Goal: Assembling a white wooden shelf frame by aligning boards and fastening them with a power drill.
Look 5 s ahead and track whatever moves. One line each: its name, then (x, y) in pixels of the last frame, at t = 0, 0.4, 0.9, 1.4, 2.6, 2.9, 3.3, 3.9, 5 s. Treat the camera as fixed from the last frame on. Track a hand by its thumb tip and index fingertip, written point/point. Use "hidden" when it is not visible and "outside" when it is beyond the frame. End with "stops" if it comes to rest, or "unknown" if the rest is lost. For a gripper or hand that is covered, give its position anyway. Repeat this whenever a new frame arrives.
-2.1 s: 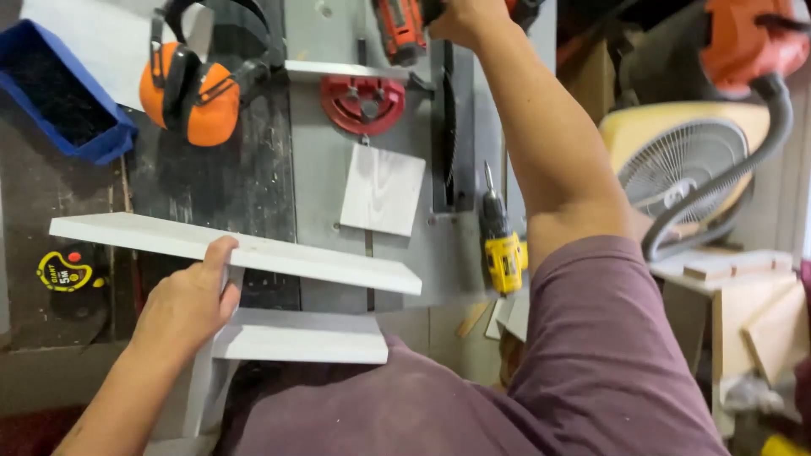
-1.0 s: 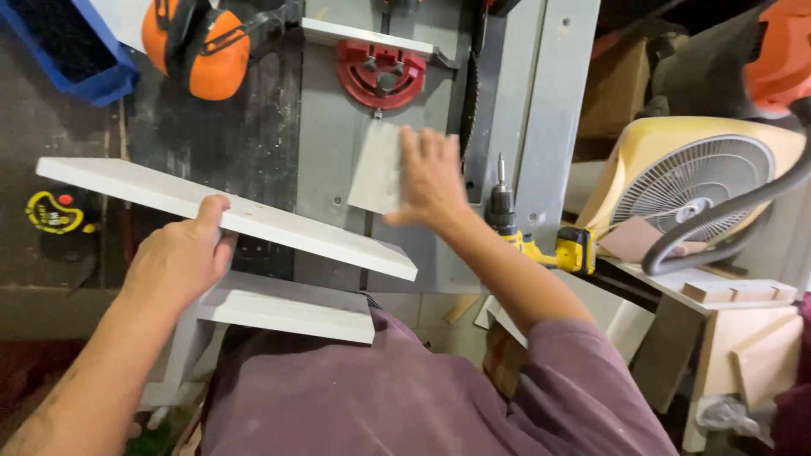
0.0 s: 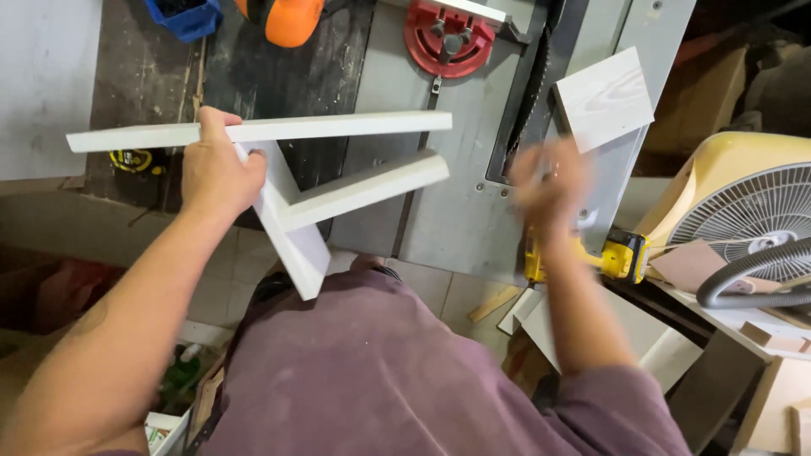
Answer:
long white board: (260, 129) (273, 124) (258, 120) (249, 113) (332, 131) (351, 151) (358, 152) (351, 161) (351, 172)
T-shaped white board assembly: (329, 203) (343, 194) (331, 192) (310, 187) (434, 186) (441, 185) (439, 184) (438, 177) (442, 175)
left hand: (258, 157)/(233, 127) (266, 151)/(237, 121) (264, 149)/(232, 115) (237, 157)/(208, 106) (307, 242)/(284, 245) (345, 245)/(327, 242) (344, 254)/(328, 247) (341, 257)/(327, 246) (340, 245)/(333, 190)
right hand: (518, 161)/(534, 150) (309, 298)/(323, 240) (446, 59)/(454, 30) (373, 182)/(378, 191) (447, 245)/(455, 235) (454, 242)/(460, 226) (442, 237)/(450, 226) (440, 231)/(448, 218) (359, 216)/(358, 198)

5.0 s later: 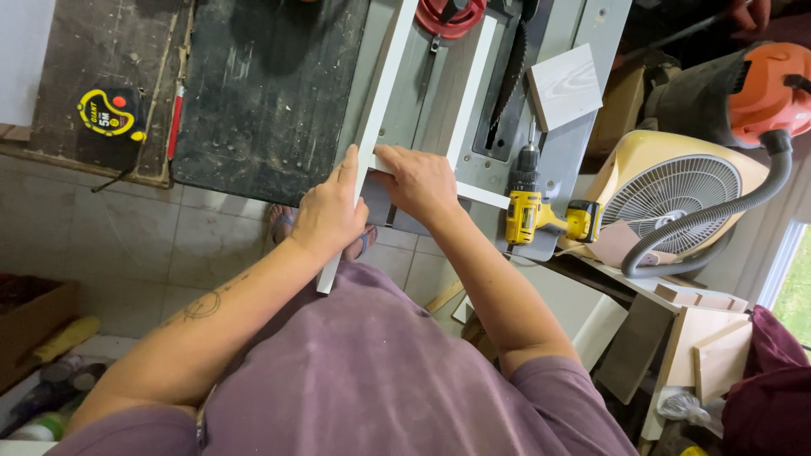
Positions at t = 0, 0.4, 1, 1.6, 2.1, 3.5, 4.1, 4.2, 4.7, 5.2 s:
long white board: (375, 127) (372, 138) (365, 123) (357, 126) (360, 124) (369, 122) (377, 113) stops
T-shaped white board assembly: (459, 133) (453, 140) (413, 119) (406, 113) (410, 117) (427, 121) (456, 147) stops
yellow cordless drill: (525, 210) (525, 210) (525, 210) (525, 210) (525, 210) (525, 210) (522, 216) (521, 216) (616, 268) (195, 203)
left hand: (356, 203)/(352, 147) (361, 190)/(345, 146) (210, 46)/(208, 43) (208, 10)/(214, 10) (289, 73)/(300, 75) (343, 159)/(337, 163) (320, 156)/(315, 142) (298, 159)/(295, 149) (323, 285)/(328, 267) (212, 262)/(244, 251)
right hand: (376, 174)/(377, 155) (381, 173)/(372, 141) (375, 166)/(368, 158) (372, 167)/(363, 161) (368, 167)/(363, 163) (377, 166)/(366, 160) (521, 184)/(555, 188) (519, 188)/(541, 202) (645, 252)/(619, 245) (370, 246)/(376, 192)

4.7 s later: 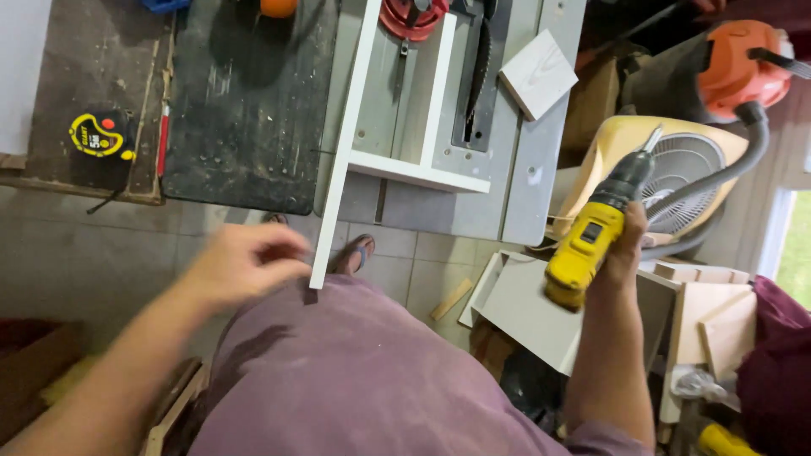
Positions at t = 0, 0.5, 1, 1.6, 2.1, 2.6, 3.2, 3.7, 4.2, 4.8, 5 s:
yellow cordless drill: (593, 234) (159, 190) (124, 152) (156, 152) (158, 148) (149, 142) (145, 137) (148, 137) (151, 141) stops
left hand: (306, 272)/(310, 255) (188, 238)/(218, 226) (143, 192)/(169, 195) (176, 176)/(197, 189) (178, 172)/(195, 186) (171, 167)/(189, 173) (170, 162)/(189, 169) (171, 163)/(195, 163) (176, 170)/(188, 183) (184, 171)/(172, 193) (185, 173)/(169, 195)
right hand: (615, 211)/(591, 211) (334, 207)/(340, 164) (369, 185)/(379, 157) (373, 184)/(390, 178) (369, 179)/(388, 178) (373, 188)/(385, 179) (371, 190)/(382, 173) (370, 187)/(380, 173) (363, 180)/(375, 172) (364, 198)/(376, 174) (363, 195)/(379, 179)

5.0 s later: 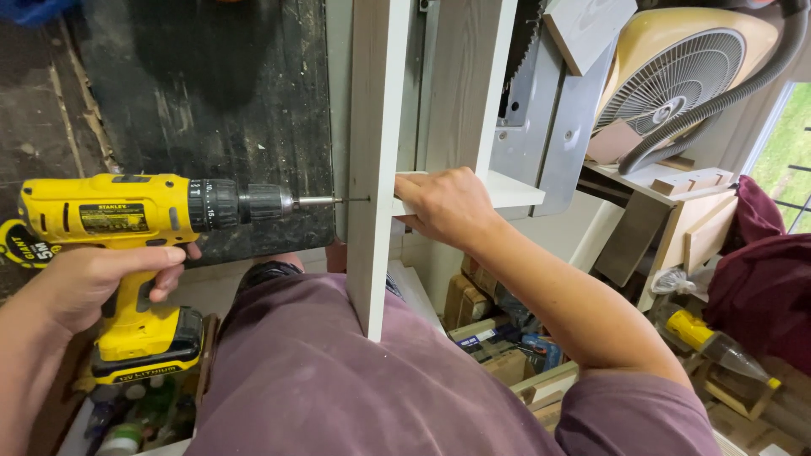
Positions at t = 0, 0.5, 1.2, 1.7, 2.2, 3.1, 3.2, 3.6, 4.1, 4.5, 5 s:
yellow cordless drill: (120, 213) (120, 216) (122, 219) (124, 219) (130, 217) (140, 209) (141, 207) (150, 207) (156, 204) (162, 205) (166, 206)
left hand: (181, 251)/(173, 283) (180, 253)/(199, 266) (181, 256)/(202, 262) (183, 255)/(205, 267) (186, 257)/(201, 269) (201, 247)/(165, 284) (202, 245)/(165, 283) (209, 249)/(183, 281) (211, 250)/(182, 283) (215, 249)/(211, 264) (220, 249)/(213, 266)
right hand: (395, 216)/(413, 198) (399, 212)/(390, 189) (397, 206)/(407, 197) (400, 209)/(402, 194) (416, 202)/(407, 201) (415, 203)/(399, 192) (414, 203)/(401, 193) (412, 199)/(407, 198) (423, 188)/(406, 200) stops

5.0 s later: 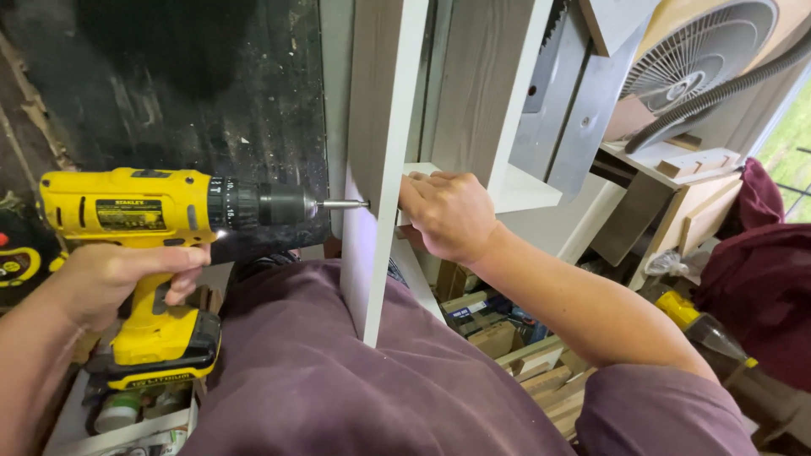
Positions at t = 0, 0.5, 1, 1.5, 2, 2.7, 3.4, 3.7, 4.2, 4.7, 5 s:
yellow cordless drill: (137, 208) (144, 211) (141, 211) (130, 204) (117, 210) (110, 211) (125, 217) (131, 218) (131, 217) (140, 219) (144, 214)
left hand: (201, 254)/(195, 272) (211, 253)/(182, 291) (202, 260)/(207, 278) (198, 253)/(198, 263) (190, 256)/(189, 265) (176, 248)/(198, 261) (189, 258)/(201, 270) (192, 257)/(205, 270) (197, 261)/(212, 273) (205, 264)/(209, 270) (202, 261)/(215, 267)
right hand: (432, 188)/(412, 206) (409, 204)/(414, 205) (442, 197)/(426, 204) (442, 194)/(425, 207) (440, 187)/(422, 202) (433, 203)/(422, 201) (436, 188)/(421, 203) (434, 187)/(421, 204) (431, 201)/(420, 205) (430, 202)/(421, 208) (427, 212)/(420, 205)

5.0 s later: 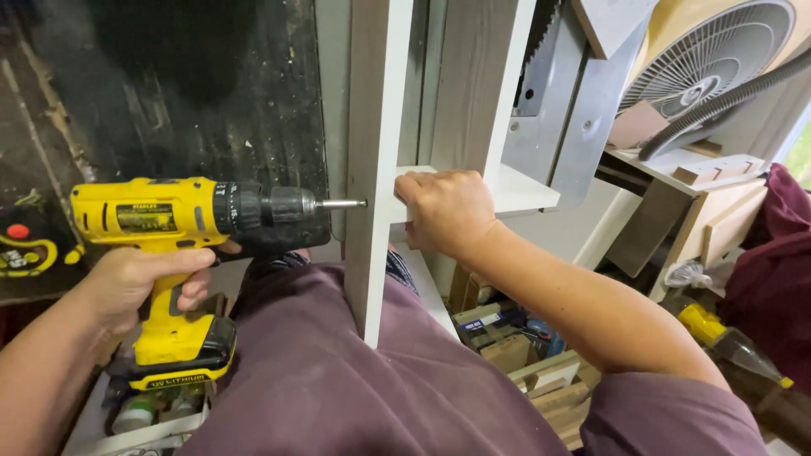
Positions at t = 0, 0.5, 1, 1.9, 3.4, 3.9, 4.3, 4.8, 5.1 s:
T-shaped white board assembly: (471, 129) (471, 130) (472, 161) (485, 154) (384, 247) stops
yellow cordless drill: (153, 213) (83, 251) (90, 301) (181, 348) (134, 395) (119, 378) (89, 395) (83, 360) (82, 345)
black screw: hidden hidden hidden hidden hidden hidden hidden (241, 272) (269, 274)
left hand: (207, 259)/(219, 265) (159, 279)/(182, 268) (160, 322)/(186, 306) (238, 358)/(249, 341) (182, 402)/(183, 375) (176, 385)/(175, 362) (140, 395)/(140, 369) (140, 374)/(151, 342) (148, 363)/(158, 329)
right hand: (425, 213)/(417, 206) (402, 215)/(411, 201) (428, 234)/(452, 212) (434, 205)/(465, 197) unknown

